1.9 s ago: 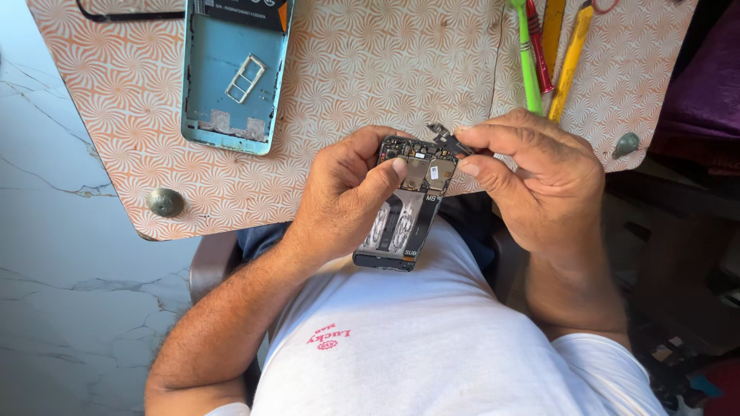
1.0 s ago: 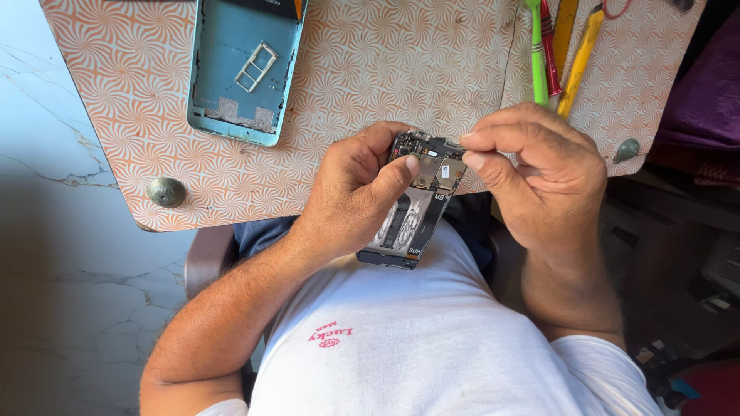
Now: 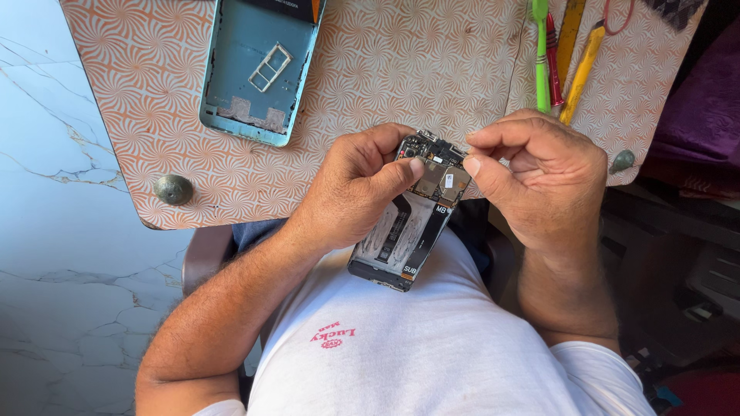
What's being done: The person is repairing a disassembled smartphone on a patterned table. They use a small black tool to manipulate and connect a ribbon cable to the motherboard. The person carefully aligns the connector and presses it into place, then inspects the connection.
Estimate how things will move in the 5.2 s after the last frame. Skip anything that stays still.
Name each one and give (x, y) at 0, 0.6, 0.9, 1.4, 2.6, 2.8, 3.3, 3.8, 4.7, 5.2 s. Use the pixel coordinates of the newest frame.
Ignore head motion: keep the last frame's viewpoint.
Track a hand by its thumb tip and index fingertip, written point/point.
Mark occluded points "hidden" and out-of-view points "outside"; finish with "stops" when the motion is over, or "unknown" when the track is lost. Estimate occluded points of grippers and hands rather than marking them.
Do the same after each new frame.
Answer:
small black plastic bracket: (445, 148) (446, 151) (439, 151) (437, 152) (438, 153) (437, 153) (439, 152) (471, 141) (437, 150) (436, 152)
right hand: (470, 156)/(477, 139) (466, 157)/(472, 147) (457, 160)/(456, 144) (451, 159)/(452, 144) (445, 161)/(446, 141) (446, 162)/(449, 140) (450, 160)/(455, 144) (478, 144)/(486, 129) (450, 156)/(447, 136) (446, 159)/(447, 142)

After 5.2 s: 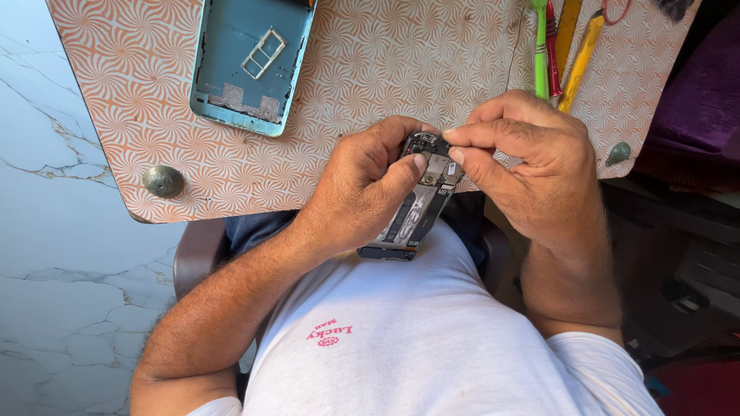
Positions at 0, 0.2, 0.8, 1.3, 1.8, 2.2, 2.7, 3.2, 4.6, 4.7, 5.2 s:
disassembled smartphone with exposed motherboard: (417, 194) (419, 193) (418, 195) (422, 192) (430, 182) (430, 182) (432, 182) (462, 203) (517, 184) stops
small black plastic bracket: (439, 143) (439, 147) (436, 148) (435, 149) (439, 162) (437, 169) (436, 178) (459, 201) (522, 186) (521, 184) (516, 182)
left hand: (420, 159)/(437, 141) (415, 162)/(440, 146) (415, 164)/(439, 143) (429, 164)/(438, 146) (436, 174)/(438, 150) (432, 180)/(433, 157) (437, 191)/(434, 164) (453, 212)/(451, 184) (515, 194)/(519, 158) stops
right hand: (450, 151)/(451, 133) (450, 156)/(453, 135) (452, 154)/(451, 137) (450, 155)/(455, 139) (446, 170)/(454, 143) (444, 177)/(456, 152) (443, 183)/(458, 163) (458, 209)/(477, 183) (527, 189)/(563, 170) (529, 188)/(560, 171) (524, 182)/(561, 172)

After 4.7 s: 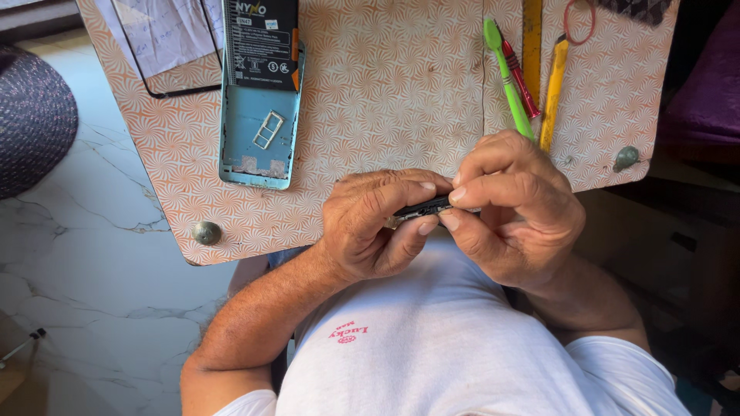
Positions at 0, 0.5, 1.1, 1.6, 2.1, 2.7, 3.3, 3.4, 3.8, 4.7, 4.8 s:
disassembled smartphone with exposed motherboard: (431, 208) (430, 207) (427, 206) (431, 208) (432, 201) (442, 189) (440, 174) (435, 168) (429, 188) (424, 263) (427, 274)
small black plastic bracket: (435, 208) (435, 208) (434, 207) (435, 205) (443, 197) (429, 167) (439, 106) (432, 91) (464, 72) (471, 129) (476, 133)
left hand: (439, 215)/(432, 189) (438, 214)/(431, 188) (438, 211)/(430, 188) (436, 212)/(431, 190) (425, 214)/(421, 184) (429, 181)/(426, 155) (433, 154)/(432, 109) (427, 144)/(422, 102) (421, 151)/(422, 112) (422, 231)/(435, 195) (430, 229)/(438, 206)
right hand: (445, 210)/(462, 194) (444, 205)/(463, 194) (439, 209)/(459, 200) (440, 208)/(462, 199) (454, 220)/(485, 166) (463, 178)/(483, 164) (473, 122)/(487, 108) (470, 115)/(480, 102) (529, 109)/(537, 96) (513, 215)/(519, 210) (523, 218)/(525, 209)

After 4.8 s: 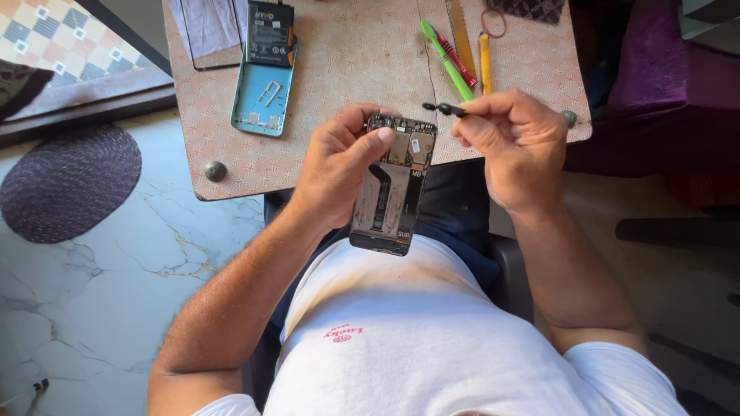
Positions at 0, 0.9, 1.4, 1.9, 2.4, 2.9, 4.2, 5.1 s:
disassembled smartphone with exposed motherboard: (391, 185) (388, 164) (380, 137) (376, 135) (375, 137) (377, 137) (377, 135) (374, 131)
small black plastic bracket: (445, 110) (391, 104) stops
left hand: (389, 134)/(397, 122) (385, 145)/(385, 125) (380, 132)/(371, 108) (378, 125)/(368, 104) (378, 127)/(369, 109) (379, 124)/(371, 105) (380, 124)/(370, 108) (373, 127)/(370, 110)
right hand: (465, 119)/(465, 109) (430, 114)/(421, 98) (399, 113)/(391, 109) (394, 112)/(387, 105) (393, 114)/(387, 107) (397, 109)/(392, 109) (387, 110)/(389, 106) (386, 112)/(387, 94)

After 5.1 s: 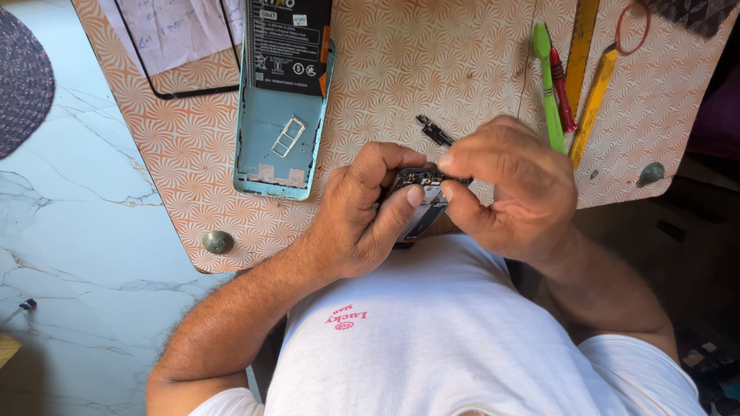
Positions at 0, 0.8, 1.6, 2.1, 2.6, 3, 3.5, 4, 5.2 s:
left hand: (419, 190)/(415, 161) (416, 185)/(412, 163) (417, 186)/(412, 166) (418, 188)/(415, 167) (419, 189)/(415, 166) (418, 188)/(414, 168) (406, 190)/(410, 150) (403, 200)/(412, 149) (402, 199)/(401, 163)
right hand: (441, 177)/(449, 162) (435, 186)/(430, 180) (445, 171)/(441, 162) (440, 175)/(433, 167) (439, 174)/(440, 166) (439, 171)/(439, 163) (438, 195)/(460, 162) (433, 197)/(460, 159) (427, 198)/(446, 159)

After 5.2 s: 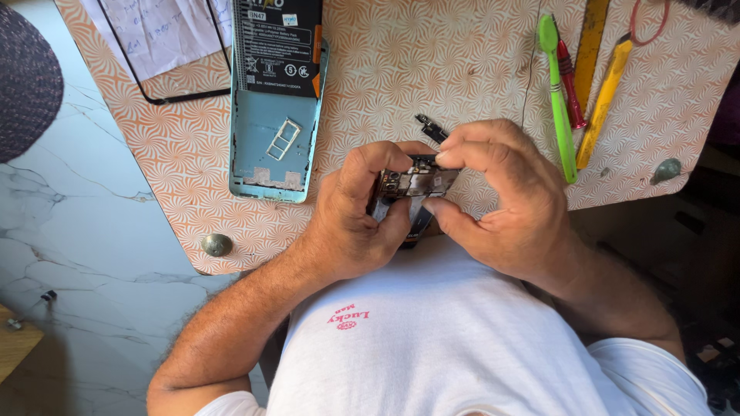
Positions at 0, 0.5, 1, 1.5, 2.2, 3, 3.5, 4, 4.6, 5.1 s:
disassembled smartphone with exposed motherboard: (410, 194) (409, 190) (410, 187) (410, 176) (412, 179) (412, 181) (413, 185) (412, 183) (416, 187) (416, 189)
right hand: (429, 198)/(448, 159) (440, 156)/(434, 149) (431, 174)/(440, 150) (429, 176)/(448, 148) (428, 177)/(440, 153) (424, 182)/(430, 164) (427, 181)/(447, 149) (428, 192)/(453, 156) (431, 194)/(462, 157) (433, 194)/(466, 159)

